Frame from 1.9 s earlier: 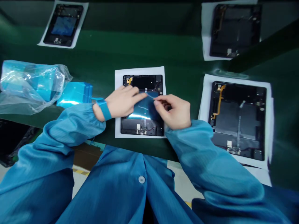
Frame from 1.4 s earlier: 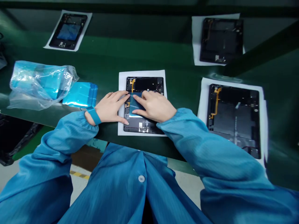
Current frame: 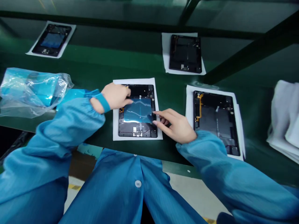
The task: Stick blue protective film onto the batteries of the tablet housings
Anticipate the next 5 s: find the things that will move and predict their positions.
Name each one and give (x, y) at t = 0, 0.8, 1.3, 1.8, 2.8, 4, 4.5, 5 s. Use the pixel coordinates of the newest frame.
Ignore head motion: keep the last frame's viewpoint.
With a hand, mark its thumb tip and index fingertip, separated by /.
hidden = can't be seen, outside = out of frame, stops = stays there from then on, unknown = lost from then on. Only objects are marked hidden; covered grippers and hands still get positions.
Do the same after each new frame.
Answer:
black tablet housing on white foam sheet: (138, 111) (123, 65) (118, 27) stops
black tablet housing on white foam sheet: (185, 54) (185, 54) (172, 42) (166, 47) (151, 113) stops
blue protective film: (138, 111) (125, 66) (119, 28) stops
blue protective film: hidden hidden hidden hidden (79, 101) (102, 104) (55, 86) (74, 110)
pale blue film backing sheet: hidden hidden hidden hidden hidden (124, 106) (72, 164) hidden
left hand: (131, 102)/(127, 95) (119, 45)/(111, 30) (128, 99)/(127, 96) (128, 99)/(127, 96) (86, 103)/(77, 105) (92, 106)/(87, 112) (45, 93)/(44, 100) (62, 114)/(59, 120)
right hand: (155, 122)/(153, 113) (141, 82)/(141, 88) (163, 53)/(166, 53) (177, 56)/(180, 58) (170, 130)/(171, 126) (130, 117)/(131, 118) (75, 162)/(80, 164) unknown

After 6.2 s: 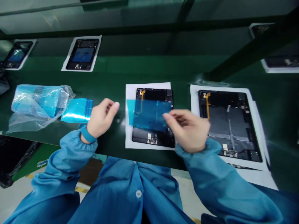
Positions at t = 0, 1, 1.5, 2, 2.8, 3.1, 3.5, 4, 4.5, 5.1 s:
blue protective film: (149, 115) (154, 116) (155, 117) (155, 117) (155, 118) (155, 117) (155, 117) (154, 118) (153, 117) (151, 117)
left hand: (123, 110)/(119, 111) (130, 122)/(130, 123) (130, 124)/(130, 127) stops

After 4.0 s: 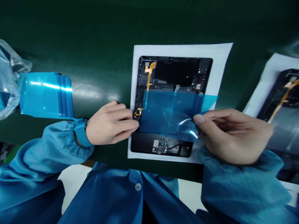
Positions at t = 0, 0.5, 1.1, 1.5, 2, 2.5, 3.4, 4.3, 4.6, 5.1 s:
blue protective film: (173, 114) (171, 113) (170, 113) (170, 113) (169, 113) (169, 109) stops
left hand: (135, 126)/(134, 126) (133, 127)/(134, 126) (133, 126)/(135, 126) (135, 125)/(137, 121) (153, 120)/(158, 117) (166, 118)/(184, 119) (136, 132)/(147, 77) (139, 132)/(148, 80) (140, 133)/(148, 79) (142, 133)/(150, 79)
right hand: (190, 118)/(198, 117) (189, 117)/(195, 116) (189, 116)/(195, 117) (190, 115)/(198, 106) (192, 114)/(196, 106) (202, 109)/(201, 101) (147, 146)/(146, 117) (151, 156)/(147, 128) (182, 130)/(182, 104) (189, 156)/(180, 126)

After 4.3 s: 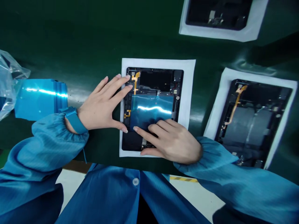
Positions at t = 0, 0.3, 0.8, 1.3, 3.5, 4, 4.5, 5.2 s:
black tablet housing on white foam sheet: (219, 12) (219, 12) (219, 12) (219, 12) outside (149, 97) (149, 110) (149, 110)
blue protective film: hidden hidden hidden hidden hidden (52, 105) (26, 112) (100, 129)
left hand: (129, 132)/(135, 87) (130, 132)/(135, 86) (131, 132)/(136, 86) (147, 80)/(149, 63) (114, 98)/(111, 92) (57, 99)/(45, 99) (29, 112)/(32, 118) (95, 145)/(88, 146)
right hand: (140, 153)/(136, 128) (165, 129)/(165, 107) (173, 152)/(164, 126) (187, 124)/(191, 111) outside (173, 116)/(170, 118) (146, 140)/(149, 122) (93, 164)/(101, 137)

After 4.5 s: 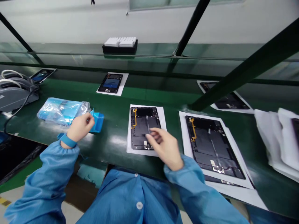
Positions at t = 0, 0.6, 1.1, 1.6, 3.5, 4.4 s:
blue protective film: (94, 119) (126, 124) (133, 125) (134, 123) (109, 122) (138, 138)
pale blue film backing sheet: hidden (126, 123) (133, 125) (134, 122) hidden hidden
left hand: (96, 120)/(93, 123) (124, 128)/(119, 133) (124, 122)/(119, 127) (130, 125)/(124, 131) (101, 129)/(97, 133) (132, 132)/(133, 131)
right hand: (146, 136)/(147, 130) (121, 139)/(123, 133) (137, 128)/(134, 130) (127, 131)/(130, 127) unknown

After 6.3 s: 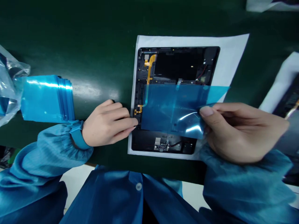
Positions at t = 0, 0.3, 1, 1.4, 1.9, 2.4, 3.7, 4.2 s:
blue protective film: hidden (177, 109) (176, 109) (176, 109) (176, 110) (174, 110) (170, 108) (172, 106)
left hand: (133, 125)/(135, 122) (133, 126)/(135, 122) (133, 125)/(135, 122) (133, 125)/(135, 121) (133, 125)/(136, 122) (132, 125)/(135, 122) (139, 115)/(145, 105) (166, 110)/(182, 105)

